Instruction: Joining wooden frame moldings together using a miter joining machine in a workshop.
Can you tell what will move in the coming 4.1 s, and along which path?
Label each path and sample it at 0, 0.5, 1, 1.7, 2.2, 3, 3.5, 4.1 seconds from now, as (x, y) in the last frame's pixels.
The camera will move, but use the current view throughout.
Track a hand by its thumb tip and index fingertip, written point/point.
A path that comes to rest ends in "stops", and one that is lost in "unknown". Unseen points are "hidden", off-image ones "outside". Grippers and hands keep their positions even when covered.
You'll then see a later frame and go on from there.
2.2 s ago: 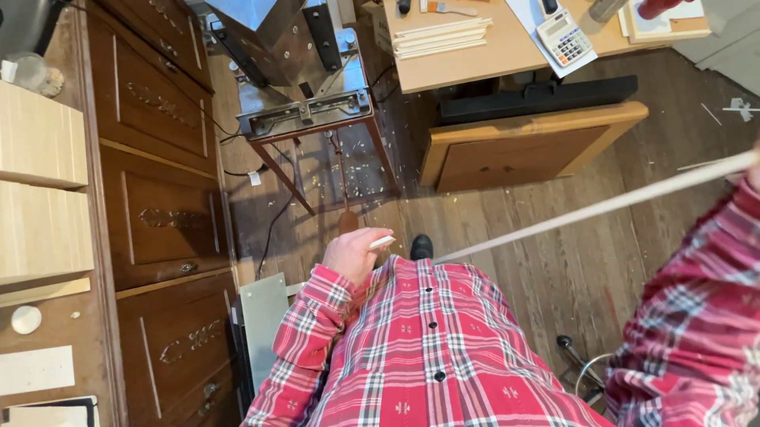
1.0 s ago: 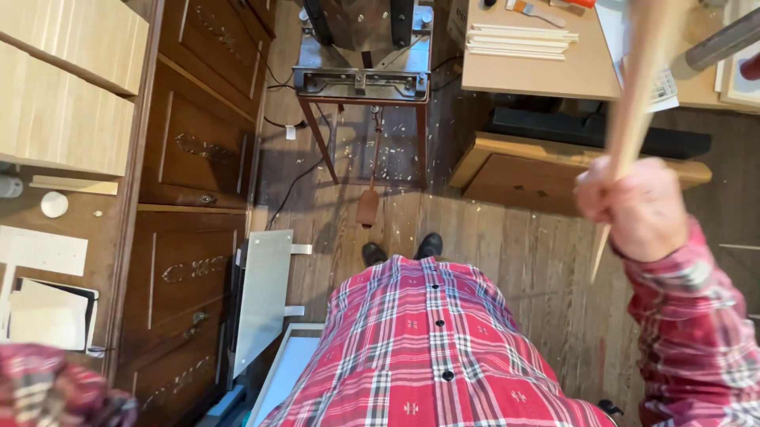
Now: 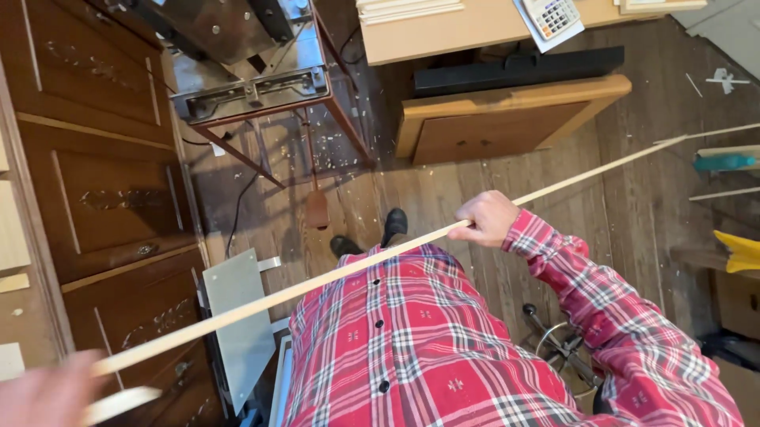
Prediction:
long thin wooden molding strip: (439, 232) (449, 219) (446, 216) (416, 207) (374, 179) (256, 167) (279, 162) (297, 169)
short mitered wooden molding piece: hidden (184, 358) (212, 326) (316, 239) (150, 241) (157, 213) (288, 165) (199, 199)
right hand: (450, 233)/(478, 227) (454, 220)/(480, 216) (461, 217)/(485, 217) (419, 208)/(436, 211) (409, 178)/(420, 179) (181, 205)/(177, 192) (318, 160)/(321, 152) (256, 193)/(261, 186)

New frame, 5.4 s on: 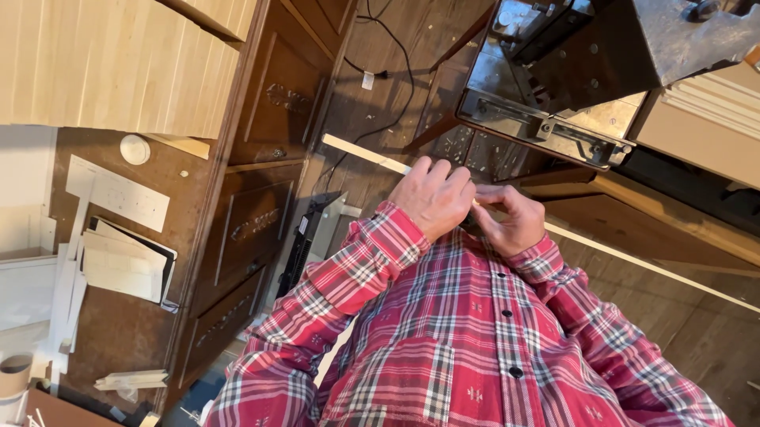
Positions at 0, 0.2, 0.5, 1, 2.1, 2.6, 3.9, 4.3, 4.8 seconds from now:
long thin wooden molding strip: (555, 229) (554, 229) (553, 229) (553, 226) (551, 223) (556, 224) (629, 183) (572, 219) (557, 232)
short mitered wooden molding piece: (430, 180) (425, 178) (420, 178) (414, 177) (413, 171) (420, 173) (461, 96) (448, 158) (432, 183)
left hand: (464, 194)/(455, 195) (462, 194)/(454, 194) (461, 195)/(453, 194) (466, 192)/(467, 180) (464, 190)/(456, 190) (458, 192)/(453, 184) (489, 115)/(491, 110) (482, 173)/(478, 169) (470, 194)/(461, 195)
right hand: (473, 205)/(482, 197) (467, 203)/(476, 195) (462, 201)/(473, 194) (469, 202)/(476, 186) (469, 198)/(476, 187) (470, 198)/(478, 186) (608, 190)/(610, 197) (575, 232)/(572, 236) (571, 244)/(573, 243)

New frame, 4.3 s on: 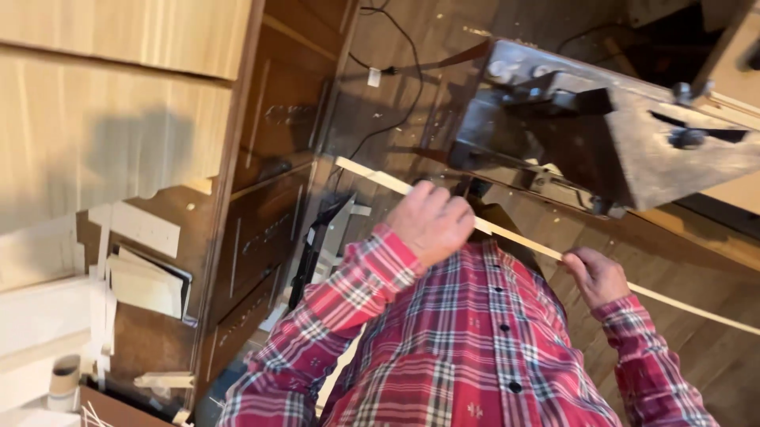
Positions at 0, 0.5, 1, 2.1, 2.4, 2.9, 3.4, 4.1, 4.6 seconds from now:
long thin wooden molding strip: (558, 255) (543, 267) (541, 268) (542, 272) (541, 274) (540, 278) (541, 272) stops
short mitered wooden molding piece: (430, 204) (413, 231) (407, 226) (396, 211) (424, 229) (423, 233) (409, 223) (410, 230) (405, 226)
left hand: (463, 220)/(459, 215) (448, 244)/(440, 245) (447, 243)/(438, 245) (437, 238)/(429, 231) (451, 253)/(442, 247) (456, 259)/(438, 251) (440, 245)/(435, 242) (438, 242)/(431, 243) (432, 238)/(427, 238)
right hand: (567, 258)/(566, 261) (565, 267)/(568, 265) (564, 265)/(562, 268) (564, 265)/(563, 273) (565, 263)/(564, 279) (561, 264)/(561, 283) (560, 266)/(560, 272) (560, 265)/(560, 266) (559, 264)/(559, 266)

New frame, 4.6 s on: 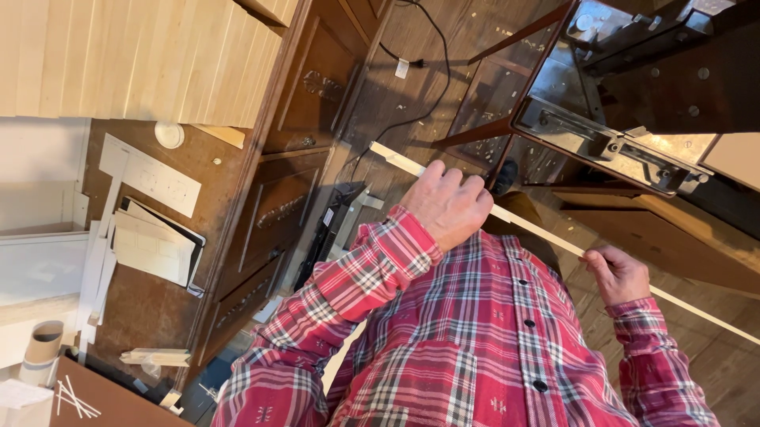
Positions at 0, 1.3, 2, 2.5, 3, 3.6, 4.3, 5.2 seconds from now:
long thin wooden molding strip: (577, 251) (727, 197) (674, 246) (663, 218) (705, 222) (748, 197) outside (747, 201)
short mitered wooden molding piece: (449, 189) (530, 99) (482, 91) (422, 81) (469, 99) (505, 82) (509, 83) (493, 77)
left hand: (477, 203)/(471, 203) (538, 115)/(548, 107) (508, 113)/(515, 109) (456, 98)/(466, 95) (497, 108)/(513, 105) (525, 95)/(538, 89) (524, 94)/(535, 89) (507, 89)/(520, 84)
right hand: (588, 254)/(586, 257) (702, 198)/(712, 199) (663, 264)/(653, 277) (640, 235)/(642, 240) (678, 238)/(684, 245) (746, 210)/(750, 223) (759, 207)/(756, 212) outside

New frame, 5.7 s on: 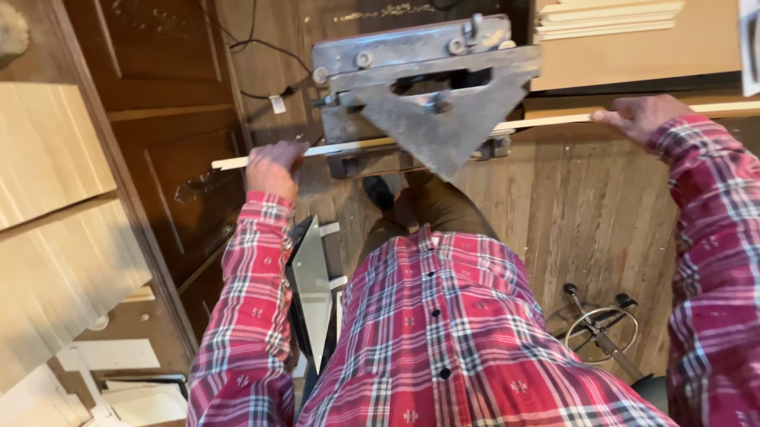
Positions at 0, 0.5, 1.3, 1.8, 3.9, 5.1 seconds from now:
long thin wooden molding strip: (528, 122) (587, 137) (564, 134) (564, 144) (521, 135) (509, 137)
short mitered wooden molding piece: (279, 157) (247, 175) (237, 177) (225, 191) (270, 153) (297, 158)
left hand: (297, 159)/(305, 149) (278, 172)/(280, 167) (262, 174)/(266, 160) (259, 188)/(264, 175) (298, 154)/(302, 142) (306, 165)/(318, 147)
right hand: (598, 113)/(622, 123) (641, 123)/(670, 121) (638, 137)/(616, 134) (645, 142)/(618, 144) (717, 129)/(691, 119) (484, 198)/(486, 201)

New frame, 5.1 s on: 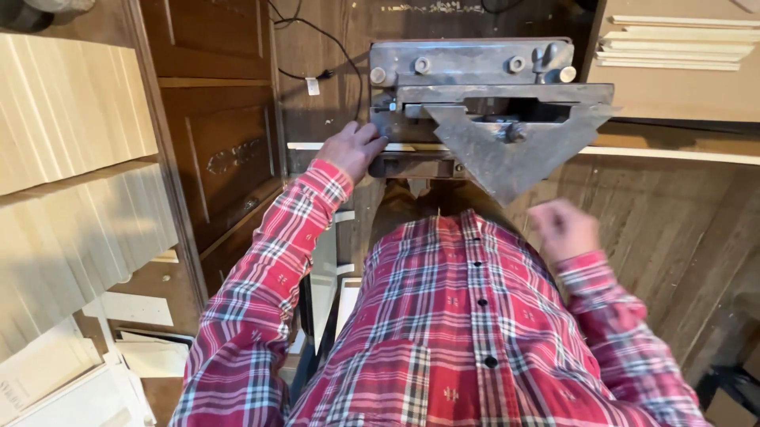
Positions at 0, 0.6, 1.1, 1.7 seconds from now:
long thin wooden molding strip: (588, 151) (523, 158) (515, 159) (574, 153)
left hand: (368, 155)/(382, 138) (374, 147)/(382, 129) (373, 139)/(388, 132) (388, 142)/(395, 140)
right hand: (541, 209)/(541, 211) (379, 182)/(386, 155) (380, 171)/(382, 150) (515, 191)/(525, 185)

